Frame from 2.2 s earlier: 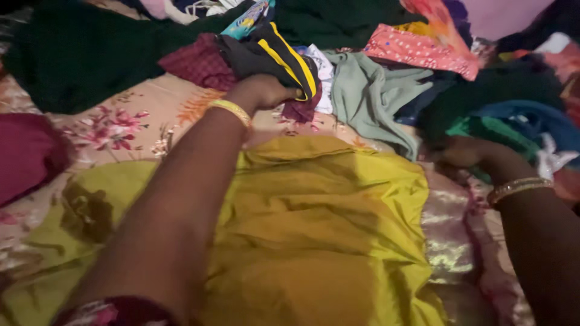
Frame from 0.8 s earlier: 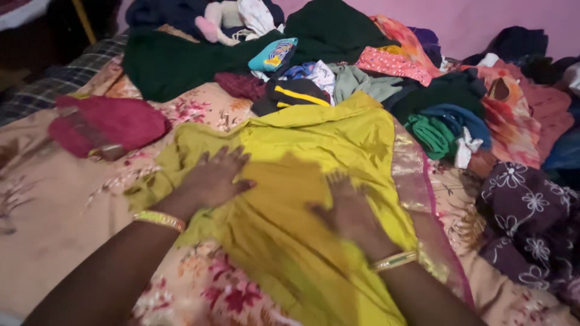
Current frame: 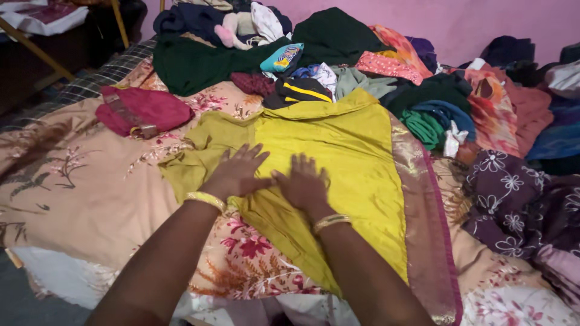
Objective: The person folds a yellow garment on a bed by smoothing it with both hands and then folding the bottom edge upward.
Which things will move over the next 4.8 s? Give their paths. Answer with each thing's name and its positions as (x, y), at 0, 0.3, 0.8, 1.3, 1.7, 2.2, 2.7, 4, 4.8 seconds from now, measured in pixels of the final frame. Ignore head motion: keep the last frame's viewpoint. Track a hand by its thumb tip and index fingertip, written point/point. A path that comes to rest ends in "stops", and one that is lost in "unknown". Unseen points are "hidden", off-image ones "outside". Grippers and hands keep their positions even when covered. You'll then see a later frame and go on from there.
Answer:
yellow dress with pink border: (322, 177) (310, 179) (305, 178) (311, 178) (305, 171) (311, 173) (308, 178) stops
left hand: (271, 181)/(268, 151) (250, 175)/(240, 147) (219, 183)/(206, 154) (235, 205)/(246, 191) (223, 218)/(228, 212) (261, 248)/(257, 236) (257, 244)/(266, 230) (270, 196)/(255, 158) (296, 180)/(288, 151)
right hand: (274, 172)/(295, 154) (340, 180)/(366, 164) (371, 187)/(400, 173) (305, 272)/(295, 209) (357, 270)/(328, 230) (305, 230)/(312, 200) (364, 264)/(371, 243) (352, 217)/(382, 197) (286, 169)/(305, 150)

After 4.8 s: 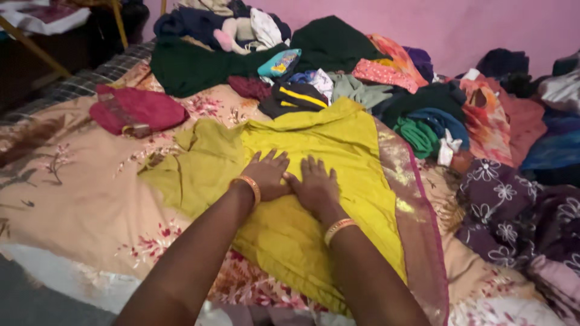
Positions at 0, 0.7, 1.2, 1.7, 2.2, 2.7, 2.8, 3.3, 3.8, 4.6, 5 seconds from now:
yellow dress with pink border: (308, 190) (302, 196) (295, 193) (296, 202) (295, 193) (294, 194) (292, 193) (294, 203) (295, 204) (294, 205) (293, 210)
left hand: (293, 188)/(287, 159) (272, 164)/(258, 140) (295, 163)/(281, 136) (284, 153)/(262, 132) (269, 140)/(270, 119) (262, 141)/(264, 136) (259, 140)/(262, 136) (246, 131)/(250, 128) (284, 143)/(284, 122) (287, 151)/(263, 127) (283, 151)/(263, 130)
right hand: (284, 177)/(304, 158) (346, 170)/(369, 160) (293, 151)/(308, 136) (357, 160)/(381, 152) (352, 145)/(356, 132) (347, 146)/(348, 129) (351, 142)/(353, 128) (392, 167)/(403, 156) (313, 155)/(323, 124) (349, 151)/(371, 141) (404, 156)/(405, 164)

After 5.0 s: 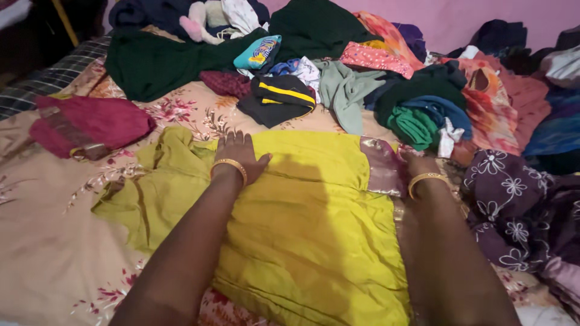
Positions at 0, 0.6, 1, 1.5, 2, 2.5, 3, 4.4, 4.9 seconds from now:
yellow dress with pink border: (285, 217) (288, 214) (281, 215) (278, 213) (283, 218) (286, 204) (287, 206) (290, 217) (294, 215)
left hand: (269, 156)/(245, 132) (269, 156)/(247, 134) (273, 162)/(253, 133) (272, 163)/(252, 135) (273, 163)/(250, 133) (268, 168)/(265, 140) (182, 173)/(156, 145) (176, 275)/(186, 238) (146, 263)/(156, 263)
right hand: (404, 148)/(404, 156) (400, 140)/(405, 142) (345, 128)/(351, 118) (377, 139)/(385, 141) (409, 146)/(407, 151) (259, 158)/(269, 134) (339, 170)/(365, 155) (258, 320)/(262, 263) outside

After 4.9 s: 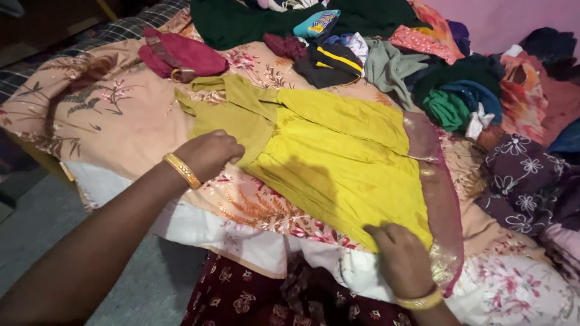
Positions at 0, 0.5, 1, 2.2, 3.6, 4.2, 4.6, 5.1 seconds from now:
yellow dress with pink border: (331, 158) (325, 163) (308, 166) (312, 158) (315, 145) (319, 143) (313, 143) (312, 143)
magenta garment with gold trim: (182, 57) (182, 57) (182, 57) (255, 13) (334, 49) stops
black garment with yellow stripes: (329, 64) (329, 64) (329, 64) (368, 64) stops
left hand: (223, 159)/(231, 160) (274, 101)/(271, 78) (269, 110)/(264, 97) (262, 3)/(253, 7) (254, 124)/(243, 96) (215, 141)/(220, 139) (182, 130)/(189, 126) (174, 135)/(175, 136)
right hand: (380, 247)/(367, 227) (394, 151)/(401, 132) (358, 122)/(362, 108) (326, 83)/(334, 75) (346, 132)/(364, 117) (311, 199)/(307, 188) (374, 233)/(368, 214) (428, 248)/(425, 235)

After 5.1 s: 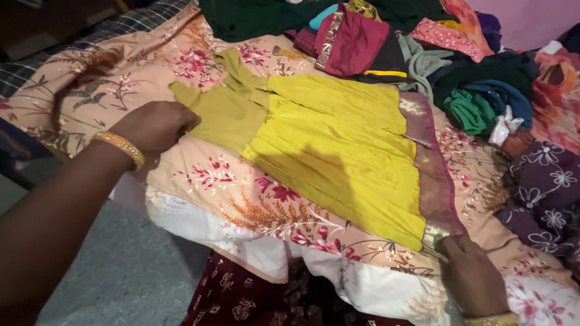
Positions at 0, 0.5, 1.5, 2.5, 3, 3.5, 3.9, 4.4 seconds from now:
yellow dress with pink border: (326, 140) (341, 144) (332, 135) (317, 150) (339, 135) (332, 131) (333, 131) (324, 130)
left hand: (182, 130)/(184, 131) (310, 146)/(311, 139) (295, 158)/(287, 124) (290, 112)/(274, 89) (287, 123)/(277, 101) (285, 136)/(272, 108) (266, 132)/(249, 103) (247, 121)/(230, 96)
right hand: (443, 262)/(442, 248) (290, 169)/(305, 141) (359, 192)/(395, 173) (427, 103)/(430, 101) (291, 123)/(312, 102) (303, 147)/(332, 128) (376, 167)/(405, 154) (339, 153)/(363, 141)

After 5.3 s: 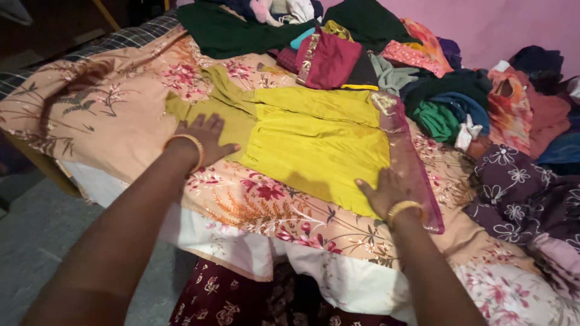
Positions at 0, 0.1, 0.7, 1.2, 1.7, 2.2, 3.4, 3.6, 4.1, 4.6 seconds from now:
left hand: (238, 147)/(221, 117) (226, 143)/(209, 116) (261, 132)/(253, 136) (250, 153)/(256, 120) (259, 143)/(245, 118) (256, 143)/(240, 117) (256, 140)/(240, 114) (237, 135)/(218, 108) (247, 127)/(229, 110) (280, 148)/(263, 115)
right hand: (358, 181)/(383, 166) (374, 187)/(399, 172) (336, 161)/(341, 172) (242, 158)/(257, 128) (296, 165)/(322, 144) (373, 181)/(399, 167) (337, 176)/(363, 155) (378, 182)/(405, 166) (368, 171)/(389, 164) (313, 167)/(334, 141)

